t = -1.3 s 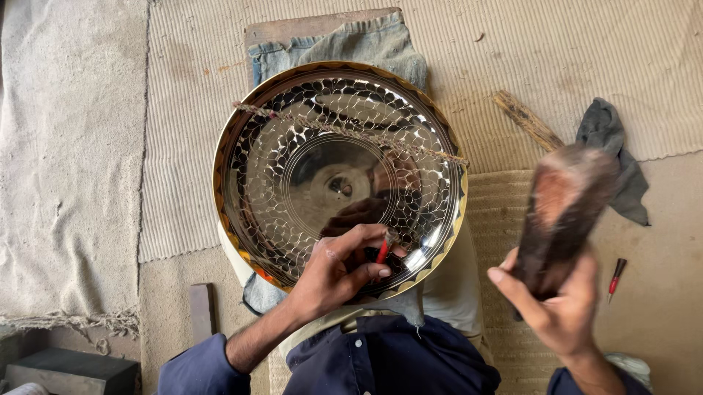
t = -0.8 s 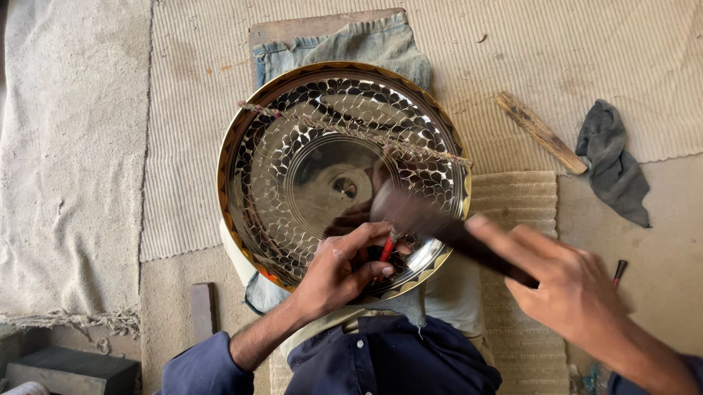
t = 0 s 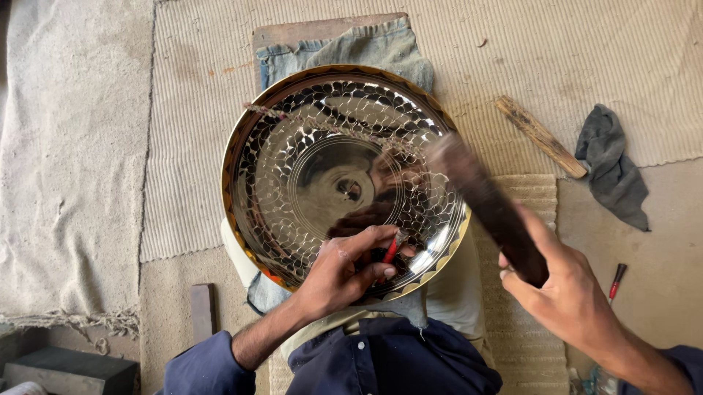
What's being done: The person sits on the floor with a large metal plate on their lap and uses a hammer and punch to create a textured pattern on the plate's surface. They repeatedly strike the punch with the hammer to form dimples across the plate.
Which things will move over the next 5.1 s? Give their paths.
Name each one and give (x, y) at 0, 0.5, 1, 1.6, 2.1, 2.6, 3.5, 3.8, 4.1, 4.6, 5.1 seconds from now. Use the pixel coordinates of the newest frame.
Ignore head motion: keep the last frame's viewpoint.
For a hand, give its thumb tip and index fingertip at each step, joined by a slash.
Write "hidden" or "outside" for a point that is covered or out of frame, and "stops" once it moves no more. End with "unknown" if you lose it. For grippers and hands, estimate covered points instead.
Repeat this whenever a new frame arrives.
dark wooden mallet stick: (492, 213) (483, 241) (579, 261) (545, 226) (554, 216) (495, 242) (494, 243) (495, 242) (477, 240) (511, 240) (631, 242)
red-handled metal punch: (392, 249) (387, 235) (407, 256) (408, 254) (410, 256) (411, 256) (411, 256) (408, 255) (404, 249) stops
left hand: (393, 272)/(399, 228) (391, 261)/(398, 224) (402, 275)/(420, 239) (405, 276)/(421, 238) (406, 276)/(422, 240) (406, 278)/(424, 241) (404, 277)/(424, 239) (407, 276)/(424, 240) (404, 264)/(414, 229) (402, 265)/(415, 225) (403, 267)/(410, 224)
right hand: (503, 273)/(500, 206) (484, 290)/(506, 230) (526, 294)/(579, 260) (519, 274)/(533, 217) (520, 268)/(535, 214) (523, 276)/(527, 216) (526, 276)/(528, 215) (526, 273)/(531, 223) (514, 276)/(511, 229) (469, 275)/(495, 255) (542, 268)/(565, 242)

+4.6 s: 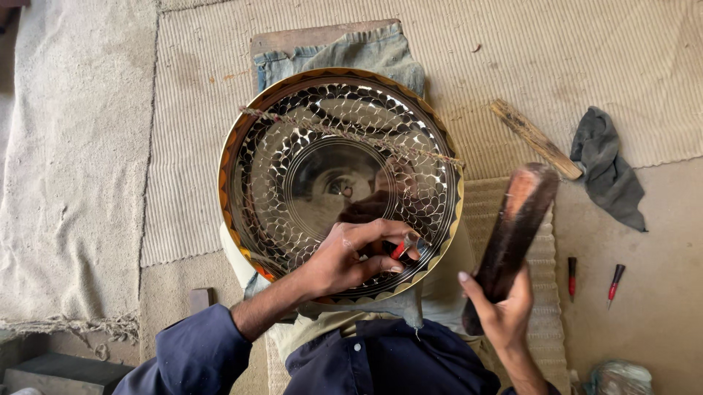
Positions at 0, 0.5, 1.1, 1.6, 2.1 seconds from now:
dark wooden mallet stick: (509, 244) (625, 244) (483, 219) (516, 200) (477, 223)
right hand: (467, 278)/(493, 259) (537, 271)/(560, 244) (514, 258)/(502, 200) (512, 257)/(513, 200) (514, 258)/(508, 196)

